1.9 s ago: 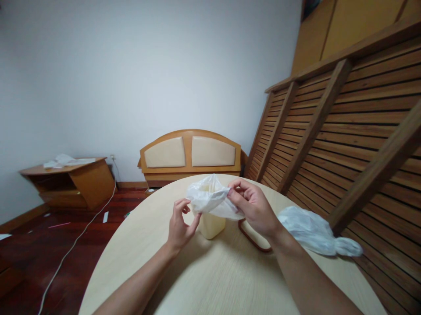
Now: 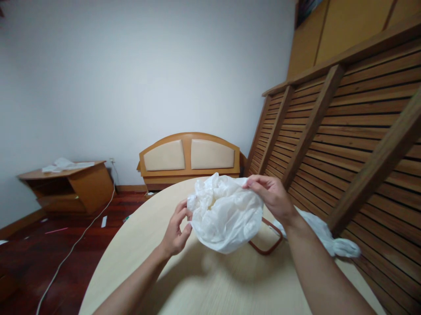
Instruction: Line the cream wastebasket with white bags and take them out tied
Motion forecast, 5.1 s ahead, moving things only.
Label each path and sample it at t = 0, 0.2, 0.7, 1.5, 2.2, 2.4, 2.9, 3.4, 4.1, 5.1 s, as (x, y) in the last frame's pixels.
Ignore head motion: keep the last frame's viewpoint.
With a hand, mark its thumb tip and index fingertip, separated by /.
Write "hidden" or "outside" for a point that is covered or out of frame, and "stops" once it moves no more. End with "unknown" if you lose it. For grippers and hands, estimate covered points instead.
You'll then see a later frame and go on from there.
empty white plastic bag: (225, 214) (225, 217) (221, 222) (216, 216) (221, 217) (218, 209) (223, 195) (226, 261) (228, 289) (214, 249)
left hand: (192, 222)/(192, 223) (199, 222)/(197, 224) (195, 227)/(195, 228) (192, 214)/(185, 195) (189, 186)/(195, 186) (194, 183)/(192, 177) (166, 179)/(172, 178) (161, 235)/(169, 232) (201, 260)/(198, 250) (194, 240)/(205, 238)
right hand: (245, 181)/(241, 189) (231, 196)/(227, 188) (229, 199)/(228, 195) (241, 177)/(234, 175) (234, 192)/(228, 188) (237, 196)/(229, 187) (264, 177)/(260, 170) (286, 223)/(292, 223) (257, 260)/(256, 218) (256, 265)/(231, 230)

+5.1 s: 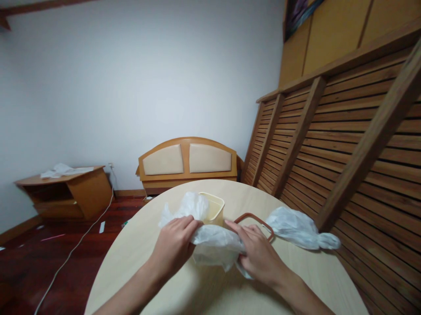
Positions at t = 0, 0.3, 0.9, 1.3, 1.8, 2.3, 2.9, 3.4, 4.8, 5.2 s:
empty white plastic bag: (207, 234) (207, 223) (212, 233) (215, 244) (219, 247) (161, 214) (154, 212) stops
white plastic bag with paper scraps: (297, 227) (297, 227) (297, 227) (297, 227) (297, 227) (297, 227) (272, 226) (224, 224) (212, 221) (212, 233)
left hand: (192, 231)/(201, 229) (179, 216)/(191, 209) (195, 236)/(203, 232) (204, 246)/(207, 240) (229, 267)/(226, 239) (157, 214)/(147, 200) (156, 218)/(158, 208) (226, 210)/(224, 194) (217, 192)/(214, 196) (221, 196)/(223, 198)
right hand: (245, 253)/(224, 223) (245, 247)/(237, 213) (246, 249)/(228, 226) (223, 263)/(228, 224) (240, 265)/(229, 232) (290, 211)/(302, 207) unknown

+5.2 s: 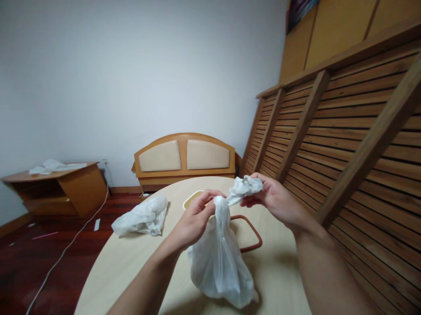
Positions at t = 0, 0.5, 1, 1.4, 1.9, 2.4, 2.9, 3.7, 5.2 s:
white plastic bag with paper scraps: (221, 258) (219, 256) (222, 254) (220, 254) (223, 229) (215, 242) (226, 234) (224, 261) (214, 240)
left hand: (224, 198)/(226, 199) (230, 207)/(220, 184) (223, 201)/(215, 201) (229, 208)/(215, 185) (193, 184)/(186, 166) (193, 181)/(188, 173) (178, 176)/(175, 170) (216, 211)/(221, 186) (172, 174)/(170, 170)
right hand: (244, 185)/(244, 190) (229, 189)/(228, 178) (241, 176)/(234, 176) (222, 195)/(224, 176) (256, 173)/(260, 159) (235, 183)/(232, 178) (282, 160)/(280, 156) (232, 212)/(235, 216) (275, 165)/(264, 168)

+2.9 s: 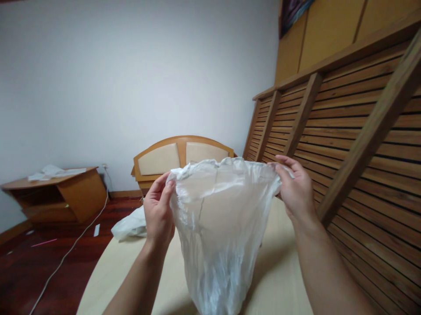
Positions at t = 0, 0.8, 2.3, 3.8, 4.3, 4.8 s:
white plastic bag with paper scraps: (220, 232) (218, 258) (210, 239) (232, 211) (214, 209) (205, 210)
left hand: (175, 179)/(172, 173) (212, 211)/(216, 187) (170, 177)/(168, 173) (229, 228)/(231, 208) (198, 189)/(198, 189) (187, 185)/(198, 184)
right hand: (275, 161)/(273, 157) (227, 212)/(231, 216) (267, 166)/(258, 169) (226, 185)/(218, 186) (228, 204)/(213, 196) (215, 193)/(213, 182)

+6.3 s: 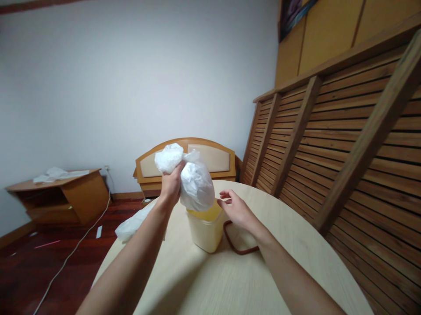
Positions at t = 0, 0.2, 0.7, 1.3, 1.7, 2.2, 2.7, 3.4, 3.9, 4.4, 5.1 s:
white plastic bag with paper scraps: (194, 180) (199, 188) (202, 189) (211, 199) (207, 196) (203, 201) (238, 230) (238, 217) (214, 205) (216, 220) (208, 228)
left hand: (186, 162)/(182, 158) (199, 174)/(194, 171) (207, 179)/(206, 179) (205, 194)/(204, 195) (207, 200)/(202, 201) (161, 185)/(167, 180) (215, 224)/(217, 192) (192, 194)/(188, 205) (164, 186)/(157, 181) (181, 214)/(187, 206) (182, 228)/(184, 226)
right hand: (218, 199)/(220, 195) (215, 209)/(217, 198) (216, 211)/(213, 212) (215, 215)/(218, 223) (213, 203)/(215, 183) (235, 186)/(238, 171) (238, 192)/(231, 186) (255, 180)/(254, 173) (269, 170)/(267, 168) (232, 211)/(230, 204) (231, 236)/(229, 233)

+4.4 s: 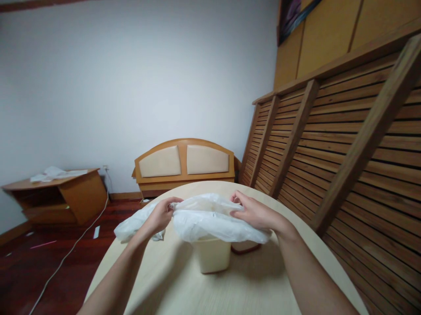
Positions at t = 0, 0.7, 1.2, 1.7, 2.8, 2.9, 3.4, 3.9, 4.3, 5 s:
white plastic bag with paper scraps: (214, 220) (207, 227) (212, 251) (211, 254) (214, 247) (212, 240) (211, 250) (213, 236) (215, 251) (226, 256)
left hand: (180, 214)/(186, 206) (180, 227)/(183, 225) (180, 277)/(182, 278) (188, 218)/(187, 211) (188, 209)/(182, 219) (183, 202)/(178, 212) (188, 206)/(188, 210) (188, 199)/(186, 206) (194, 208)/(191, 208) (208, 259)/(192, 217)
right hand: (231, 211)/(229, 204) (229, 236)/(228, 233) (254, 285)/(252, 288) (234, 230)/(227, 221) (226, 209)/(237, 220) (228, 205)/(238, 215) (224, 205)/(224, 203) (227, 190)/(228, 196) (217, 199)/(214, 199) (216, 206)/(222, 210)

